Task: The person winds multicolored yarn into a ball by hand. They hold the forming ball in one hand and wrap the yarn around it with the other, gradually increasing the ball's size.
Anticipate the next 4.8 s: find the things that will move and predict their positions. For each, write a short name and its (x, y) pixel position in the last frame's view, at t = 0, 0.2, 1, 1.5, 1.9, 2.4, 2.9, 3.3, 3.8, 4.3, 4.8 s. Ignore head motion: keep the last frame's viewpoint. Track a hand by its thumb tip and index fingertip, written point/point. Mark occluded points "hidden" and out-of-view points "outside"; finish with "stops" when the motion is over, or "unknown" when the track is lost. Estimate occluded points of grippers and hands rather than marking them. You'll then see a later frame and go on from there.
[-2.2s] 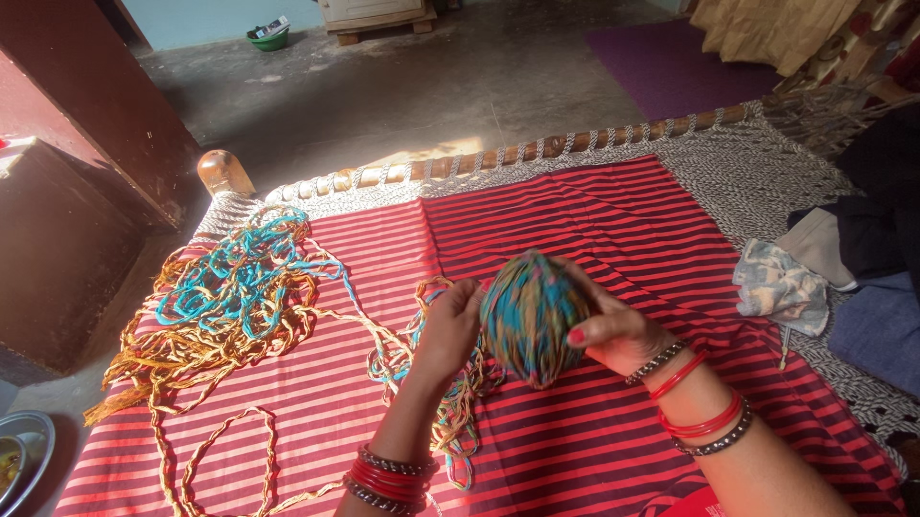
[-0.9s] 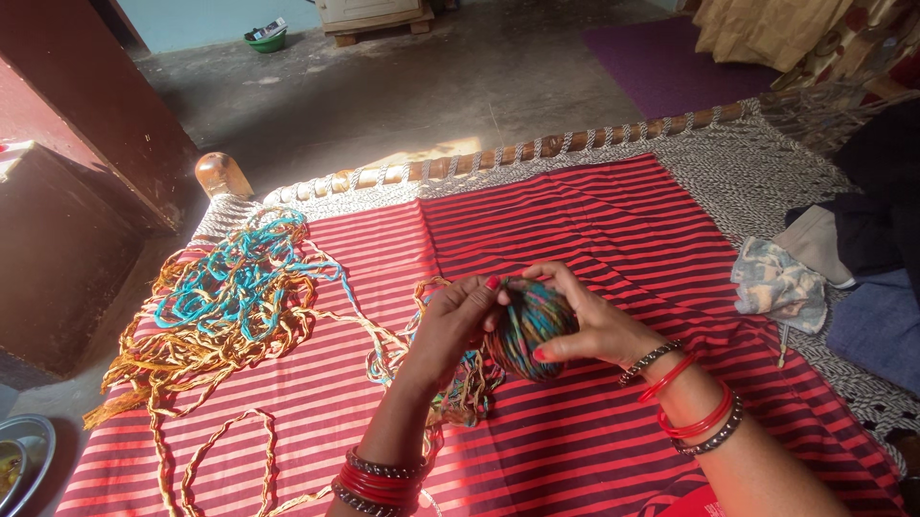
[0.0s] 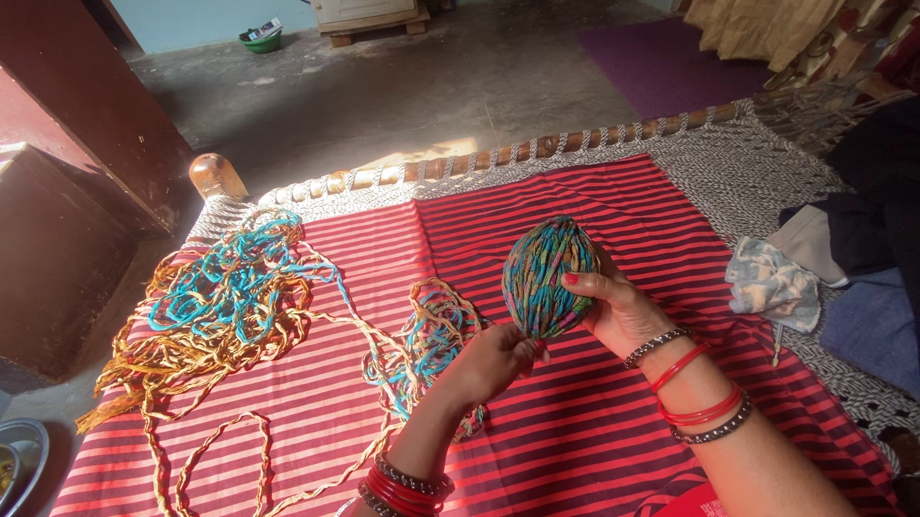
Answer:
multicolored yarn ball: (551, 276) (560, 271) (517, 352) (548, 277) (550, 271) (548, 274) (518, 362) (537, 292) (553, 275) (513, 350) (552, 264)
loose multicolored yarn strand: (425, 342) (427, 341) (447, 400) (424, 343) (427, 340) (424, 342) (447, 398) (415, 343) (423, 340) (446, 393) (423, 344)
left hand: (535, 342)/(539, 355) (539, 338)/(538, 361) (480, 277)/(484, 299) (522, 308)/(529, 323) (536, 327)/(538, 345) (523, 306)/(530, 332) (482, 276)/(483, 294) (499, 296)/(507, 305) (530, 315)/(539, 338) (477, 273)/(481, 296) (525, 319)/(532, 331)
right hand: (572, 278)/(561, 241) (560, 284)/(574, 235) (541, 368)/(509, 297) (586, 262)/(551, 256) (550, 286)/(552, 240) (558, 281)/(569, 245) (544, 367)/(511, 313) (572, 295)/(536, 258) (552, 297)/(572, 240) (543, 386)/(509, 297) (574, 278)/(573, 229)

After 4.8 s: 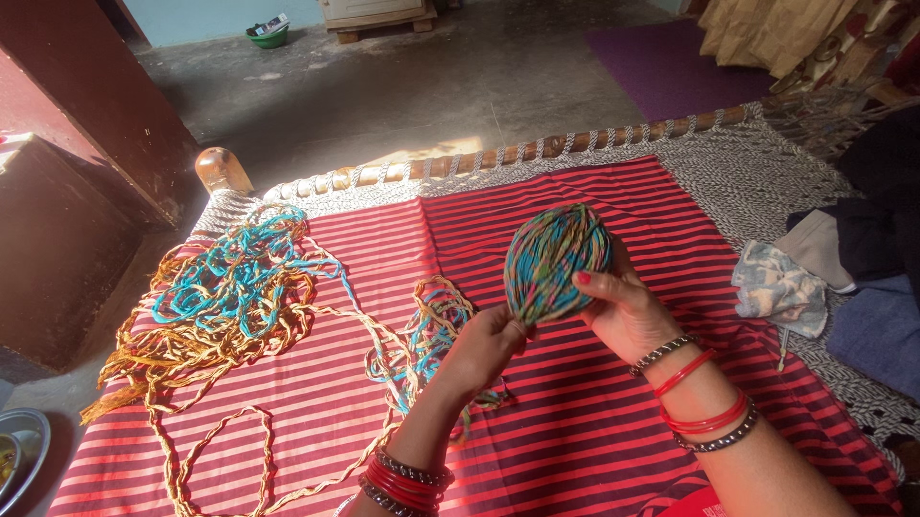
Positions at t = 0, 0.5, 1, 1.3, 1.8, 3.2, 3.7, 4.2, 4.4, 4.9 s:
multicolored yarn ball: (556, 263) (541, 272) (527, 336) (530, 325) (564, 259) (533, 289) (558, 271) (532, 313) (523, 339) (540, 299)
loose multicolored yarn strand: (425, 342) (424, 341) (457, 376) (457, 390) (431, 339) (426, 337) (428, 337) (464, 381) (464, 379) (422, 336)
left hand: (528, 318)/(535, 330) (524, 308)/(531, 335) (482, 273)/(493, 299) (491, 281)/(496, 304) (544, 325)/(542, 353) (508, 324)/(516, 335) (533, 322)/(539, 345) (498, 280)/(511, 301) (492, 277)/(501, 297) (501, 307)/(513, 313)
right hand: (580, 277)/(578, 228) (568, 282)/(565, 230) (549, 365)/(522, 277) (590, 342)/(532, 266) (579, 267)/(587, 225) (562, 286)/(555, 240) (549, 289)/(573, 228) (532, 350)/(526, 281) (534, 375)/(516, 291) (579, 313)/(551, 248)

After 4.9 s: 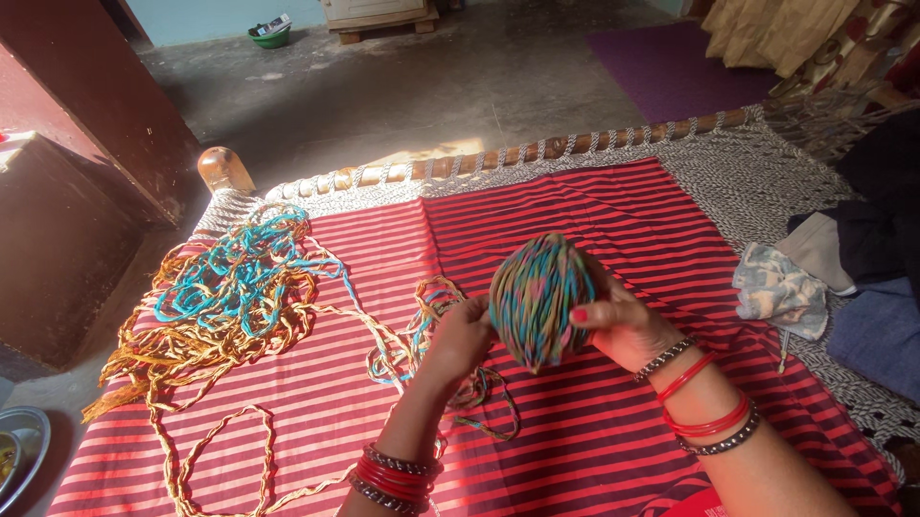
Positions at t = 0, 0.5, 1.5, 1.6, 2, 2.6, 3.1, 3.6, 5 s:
multicolored yarn ball: (542, 300) (554, 270) (522, 351) (526, 333) (562, 266) (546, 271) (533, 314) (539, 307) (531, 333)
loose multicolored yarn strand: (424, 336) (432, 339) (453, 396) (454, 393) (432, 335) (432, 335) (460, 385) stops
left hand: (503, 307)/(515, 314) (525, 331)/(535, 334) (483, 279)/(487, 300) (484, 283)/(492, 303) (527, 325)/(528, 344) (533, 322)/(533, 351) (490, 283)/(503, 304) (497, 294)/(508, 310) (483, 274)/(496, 296)
right hand: (581, 314)/(553, 249) (579, 264)/(559, 244) (547, 380)/(510, 308) (562, 361)/(527, 279) (581, 275)/(573, 236) (574, 294)/(575, 238) (532, 351)/(532, 265) (575, 333)/(541, 261) (548, 365)/(525, 285)

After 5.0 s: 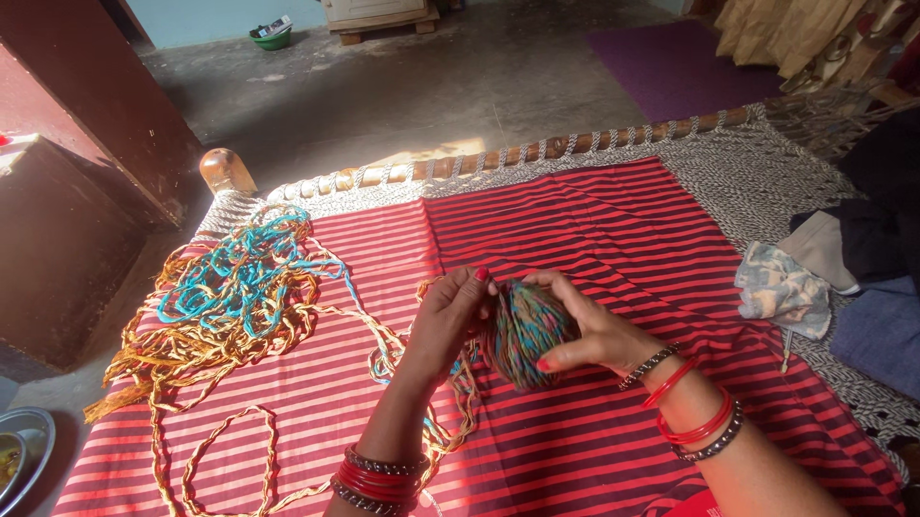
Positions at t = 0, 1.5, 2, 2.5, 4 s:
multicolored yarn ball: (529, 333) (521, 346) (557, 278) (548, 276) (564, 268)
loose multicolored yarn strand: (460, 385) (451, 386) (430, 337) stops
left hand: (481, 274)/(494, 296) (481, 274)/(486, 294) (522, 313)/(529, 322) (534, 337)/(534, 355) (545, 339)/(539, 326)
right hand: (546, 365)/(523, 285) (540, 382)/(510, 295) (592, 296)/(572, 240) (578, 273)/(565, 237) (576, 268)/(573, 232)

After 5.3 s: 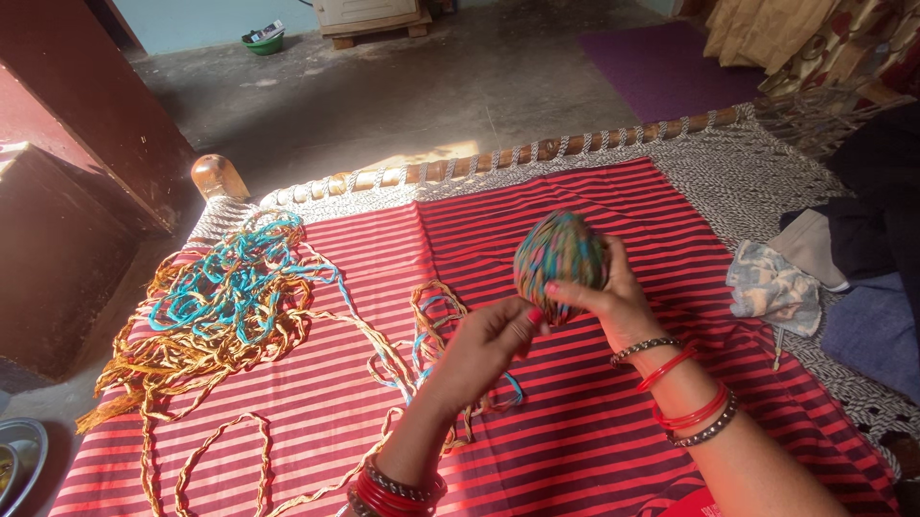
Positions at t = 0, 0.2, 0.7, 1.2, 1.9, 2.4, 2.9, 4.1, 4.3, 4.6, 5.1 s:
multicolored yarn ball: (561, 266) (531, 304) (514, 343) (567, 259) (530, 317) (530, 305) (560, 258) (515, 348) (542, 290) (564, 258) (535, 298)
loose multicolored yarn strand: (431, 339) (462, 386) (453, 393) (433, 339) (461, 388) (453, 395) (431, 340) (453, 399) (458, 398) (432, 341) (462, 389)
left hand: (538, 312)/(546, 331) (489, 277)/(505, 291) (475, 277)/(485, 292) (537, 321)/(541, 340) (487, 280)/(500, 299) (493, 298)/(505, 308) (543, 323)/(540, 350) (473, 272)/(479, 295) (489, 291)/(500, 311) (529, 324)/(528, 347) (502, 292)/(517, 316)
right hand: (555, 288)/(582, 238) (533, 340)/(541, 258) (553, 368)/(511, 289) (559, 273)/(584, 217) (542, 347)/(525, 270) (576, 324)/(543, 247) (560, 276)/(577, 228) (559, 367)/(512, 295) (578, 311)/(548, 251) (582, 260)/(590, 233) (534, 328)/(537, 252)

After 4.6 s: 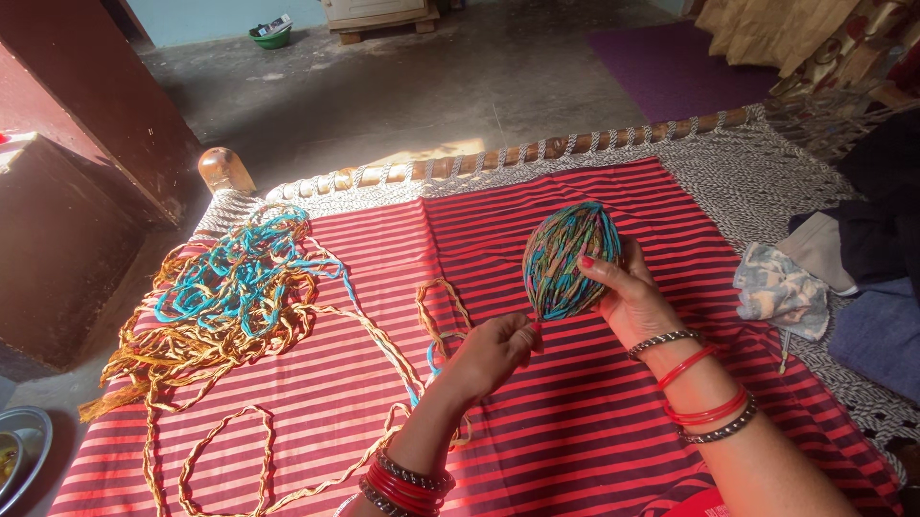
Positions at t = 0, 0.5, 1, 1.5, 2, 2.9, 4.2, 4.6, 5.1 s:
multicolored yarn ball: (571, 260) (542, 300) (519, 355) (563, 279) (559, 270) (534, 326) (543, 300) (525, 362) (567, 287)
loose multicolored yarn strand: (438, 342) (469, 389) (458, 394) (434, 338) (431, 338) (455, 385) (424, 310) (417, 305) (426, 316)
left hand: (535, 326)/(534, 349) (509, 294)/(523, 318) (491, 281)/(492, 296) (522, 319)/(528, 324) (556, 330)/(538, 346) (489, 279)/(503, 298) (514, 294)/(521, 307) (499, 287)/(492, 297) (517, 304)/(513, 312)
right hand: (589, 262)/(597, 235) (540, 329)/(544, 254) (548, 381)/(511, 302) (603, 273)/(565, 254) (570, 285)/(583, 228) (537, 347)/(532, 281) (538, 330)/(547, 255) (552, 381)/(509, 306) (601, 287)/(562, 254)

